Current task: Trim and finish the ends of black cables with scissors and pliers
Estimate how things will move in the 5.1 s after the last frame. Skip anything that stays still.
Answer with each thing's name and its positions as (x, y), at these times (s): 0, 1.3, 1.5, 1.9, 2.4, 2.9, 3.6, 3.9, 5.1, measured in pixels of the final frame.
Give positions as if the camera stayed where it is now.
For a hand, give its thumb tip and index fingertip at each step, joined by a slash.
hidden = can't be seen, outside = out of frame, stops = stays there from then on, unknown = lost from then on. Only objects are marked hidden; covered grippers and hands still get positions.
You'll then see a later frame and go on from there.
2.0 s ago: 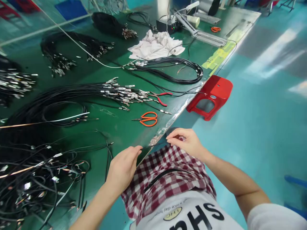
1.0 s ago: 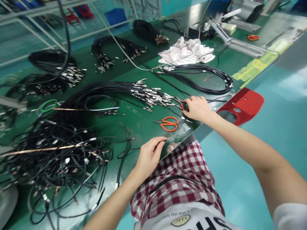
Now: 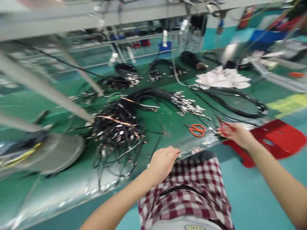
red-handled pliers: hidden (212, 180) (212, 181) (213, 186) (214, 190) (218, 220) (218, 216) (218, 213) (223, 175)
black cable with white label: (154, 149) (167, 147) (167, 147) (168, 148) (167, 148) (166, 150) (167, 148) (167, 148) (170, 147)
left hand: (176, 156)/(179, 153) (189, 176)/(191, 185) (190, 179)/(192, 187) (191, 183)/(195, 188) (190, 188)/(193, 191) (190, 214)/(192, 221) (188, 211)/(191, 215) (188, 208)/(190, 214) (189, 168)/(191, 170)

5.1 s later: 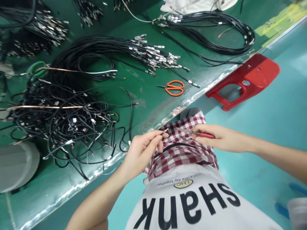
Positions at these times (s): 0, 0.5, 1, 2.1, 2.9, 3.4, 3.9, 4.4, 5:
red-handled pliers: (200, 134) (193, 132) (195, 136) (196, 153) (201, 118) (202, 70) stops
black cable with white label: (131, 121) (131, 124) (131, 123) (132, 123) (130, 123) (124, 123) (123, 122) (125, 122) (126, 122)
left hand: (161, 137)/(167, 137) (164, 138)/(167, 136) (163, 144)/(169, 141) (164, 163)/(165, 170) (167, 139)/(170, 142) (156, 128)/(162, 131) (159, 127)/(159, 129) stops
right hand: (196, 141)/(198, 141) (192, 137)/(189, 133) (196, 139)/(191, 135) (198, 159)/(204, 160) (201, 125)/(197, 121) (200, 73)/(205, 63) (158, 127)/(158, 125) (163, 125)/(163, 127) (161, 126)/(161, 124)

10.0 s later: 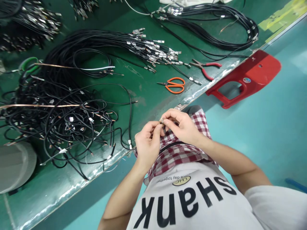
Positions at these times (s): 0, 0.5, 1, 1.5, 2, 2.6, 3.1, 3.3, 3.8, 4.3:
left hand: (162, 126)/(163, 128) (162, 124)/(163, 129) (160, 124)/(163, 127) (162, 125)/(163, 131) (163, 124)/(162, 124) (163, 123)/(163, 125) (164, 125)/(163, 127) (163, 125)/(163, 128) (167, 125)/(163, 120) (165, 125)/(163, 123)
right hand: (164, 121)/(162, 123) (164, 121)/(163, 123) (162, 121)/(161, 122) (164, 122)/(163, 123) (169, 128)/(172, 131) (163, 119)/(164, 119) (162, 118)/(162, 120) (160, 124)/(161, 123) (164, 117)/(167, 119) (165, 118)/(167, 120)

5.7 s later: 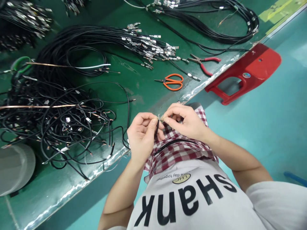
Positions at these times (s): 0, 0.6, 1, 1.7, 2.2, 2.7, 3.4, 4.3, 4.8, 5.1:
left hand: (159, 119)/(156, 120) (160, 120)/(157, 120) (159, 119)/(155, 120) (161, 119)/(157, 120) (158, 120)/(155, 121) (157, 123)/(157, 121) (154, 131)/(159, 127) (160, 128)/(161, 128) (156, 125)/(158, 125) (154, 123)/(157, 123)
right hand: (165, 121)/(164, 123) (166, 121)/(164, 122) (162, 122)/(161, 121) (164, 120)/(164, 122) (163, 122)/(161, 122) (164, 122)/(162, 123) (164, 125)/(165, 128) (158, 121)/(158, 121) (159, 118)/(160, 118) (174, 86)/(172, 84)

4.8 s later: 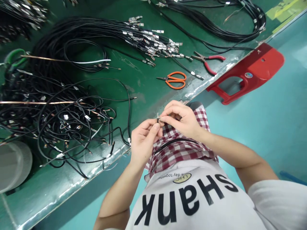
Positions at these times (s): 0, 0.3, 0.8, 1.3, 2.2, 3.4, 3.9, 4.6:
orange-handled scissors: (174, 79) (173, 79) (179, 116) (183, 129) (188, 130) (188, 132) (188, 132) (194, 119)
black cable with white label: (129, 116) (128, 117) (127, 116) (133, 115) (137, 116) (136, 117) (135, 116) (132, 117)
left hand: (160, 125)/(161, 124) (157, 123)/(160, 123) (155, 120)/(155, 114) (161, 123)/(155, 114) (168, 124)/(164, 122) (169, 125)/(165, 123) (168, 125)/(165, 123) (164, 127)/(166, 126)
right hand: (163, 117)/(163, 118) (178, 85)/(176, 82) (177, 121)/(176, 121) (182, 124)/(179, 143) (178, 137)/(188, 140) (182, 126)/(185, 145) (184, 124)/(187, 142) (191, 122)/(192, 117)

